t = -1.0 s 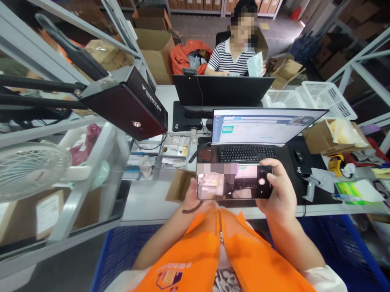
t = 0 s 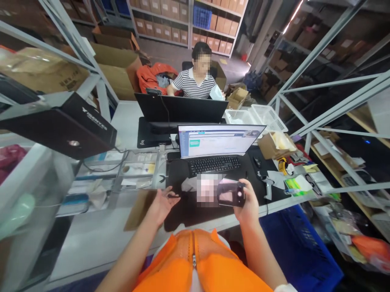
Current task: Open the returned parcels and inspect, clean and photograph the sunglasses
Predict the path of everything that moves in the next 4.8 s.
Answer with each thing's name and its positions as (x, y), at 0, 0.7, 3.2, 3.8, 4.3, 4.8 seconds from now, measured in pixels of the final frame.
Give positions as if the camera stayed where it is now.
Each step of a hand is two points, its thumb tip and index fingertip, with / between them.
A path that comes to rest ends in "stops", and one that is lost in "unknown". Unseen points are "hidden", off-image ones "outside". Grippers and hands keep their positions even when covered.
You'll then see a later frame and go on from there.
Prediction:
smartphone: (222, 192) (237, 194) (238, 190) (233, 186) stops
black sunglasses: (186, 193) (205, 199) hidden hidden hidden hidden
left hand: (165, 185)/(172, 188) (201, 213)/(196, 201) (211, 210)/(205, 195) (206, 198)/(200, 189) (205, 197)/(200, 187) (205, 198)/(200, 186)
right hand: (242, 187)/(242, 181) (249, 186)/(247, 182) (251, 176)/(246, 171) (247, 173)/(242, 168) stops

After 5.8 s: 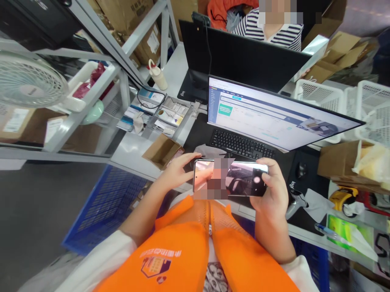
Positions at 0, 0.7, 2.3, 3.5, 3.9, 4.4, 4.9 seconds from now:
smartphone: (231, 178) (232, 180) (230, 180) (237, 184) (238, 183) (259, 179) (265, 178)
black sunglasses: hidden hidden hidden hidden hidden (211, 170) (217, 166)
right hand: (261, 174)/(260, 164) (263, 177)/(262, 166) (260, 177)/(259, 166) (269, 180)/(269, 172) (270, 181)/(269, 171) (292, 183)/(289, 171) unknown

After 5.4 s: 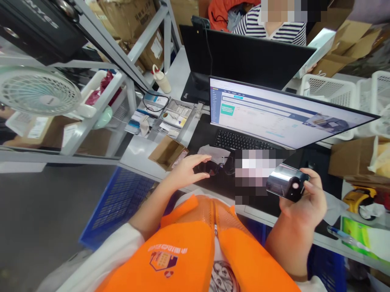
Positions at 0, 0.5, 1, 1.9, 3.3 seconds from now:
smartphone: (274, 178) (269, 174) (269, 174) (270, 175) (272, 189)
black sunglasses: (220, 166) (217, 164) (216, 165) (216, 166) (243, 185)
left hand: (209, 176)/(211, 160) (205, 175)/(208, 156) (204, 175)/(207, 157) (205, 174)/(208, 158) (234, 184)/(240, 181)
right hand: (305, 184)/(304, 171) (299, 179)/(298, 167) (297, 179)/(297, 166) (301, 180)/(299, 167) (279, 194)/(280, 192)

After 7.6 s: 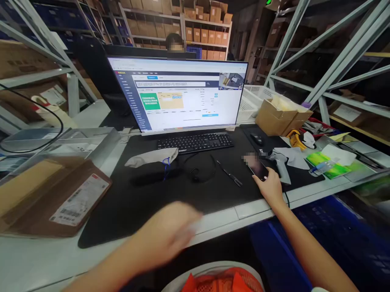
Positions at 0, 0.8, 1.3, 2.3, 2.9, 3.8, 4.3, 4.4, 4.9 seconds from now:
black sunglasses: (196, 172) (195, 166) (185, 151) (194, 164) (190, 165) (184, 164) (190, 167) stops
white tissue: hidden hidden hidden (196, 143) (206, 140) (199, 150) (191, 152) (192, 152) (204, 140)
left hand: (191, 212)/(201, 200) (195, 175)/(200, 168) (187, 148)/(184, 145) (185, 151)/(195, 152) (190, 156)/(198, 155) (178, 151)/(185, 153) (192, 160)/(196, 155) (192, 161)/(196, 156) (186, 160)/(192, 159)
right hand: (253, 175)/(265, 168) (269, 168)/(279, 158) (304, 129)/(306, 131) (203, 141)/(205, 149) (202, 143)/(197, 143) (201, 154)/(197, 159) (193, 156)/(192, 161) (194, 156)/(192, 162) (202, 147)/(197, 152)

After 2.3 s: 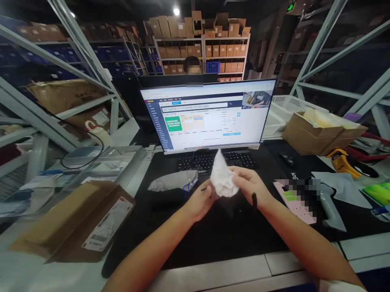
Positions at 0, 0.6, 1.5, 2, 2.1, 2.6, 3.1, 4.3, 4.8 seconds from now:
black sunglasses: (221, 203) (216, 205) (210, 204) (216, 208) (217, 209) (217, 210) (212, 206) (211, 210) (219, 208)
white tissue: (223, 178) (235, 174) (226, 185) (216, 185) (218, 185) (233, 175) (223, 196) (229, 179) (217, 186)
left hand: (211, 186)/(220, 183) (216, 192)/(223, 188) (204, 188)/(210, 185) (219, 199)/(222, 188) (219, 201)/(222, 189) (212, 201)/(218, 194) (212, 195)/(212, 189) (205, 194)/(211, 187) (215, 198)/(223, 189)
right hand: (232, 177)/(233, 184) (230, 176)/(224, 175) (229, 192)/(225, 198) (219, 190)/(217, 197) (220, 191)/(218, 198) (230, 184)/(224, 189) (222, 198)/(219, 205) (231, 181)/(229, 185) (220, 191)/(215, 190)

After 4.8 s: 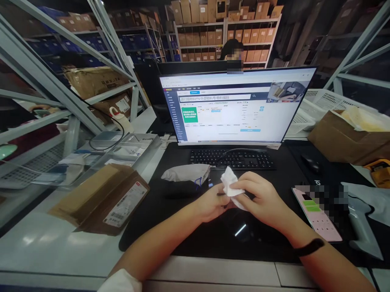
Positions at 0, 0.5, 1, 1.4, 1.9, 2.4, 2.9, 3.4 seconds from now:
black sunglasses: (234, 211) (234, 211) (239, 216) (241, 214) (232, 213) (231, 214) (231, 209) (230, 201)
white tissue: (232, 186) (240, 180) (241, 175) (241, 170) (240, 198) (255, 174) (234, 195) (232, 195)
left hand: (231, 199)/(239, 190) (233, 200)/(241, 195) (234, 204)/(242, 197) (233, 205)/(236, 196) (228, 197)/(233, 190) (223, 194)/(228, 188) (227, 199)/(230, 187) (222, 190)/(223, 182)
right hand: (236, 191)/(231, 190) (241, 186)/(240, 186) (241, 182)/(242, 186) (243, 177)/(244, 182) (241, 198)/(237, 199) (253, 170)/(251, 175) (225, 184)/(220, 187) (223, 190)/(224, 190)

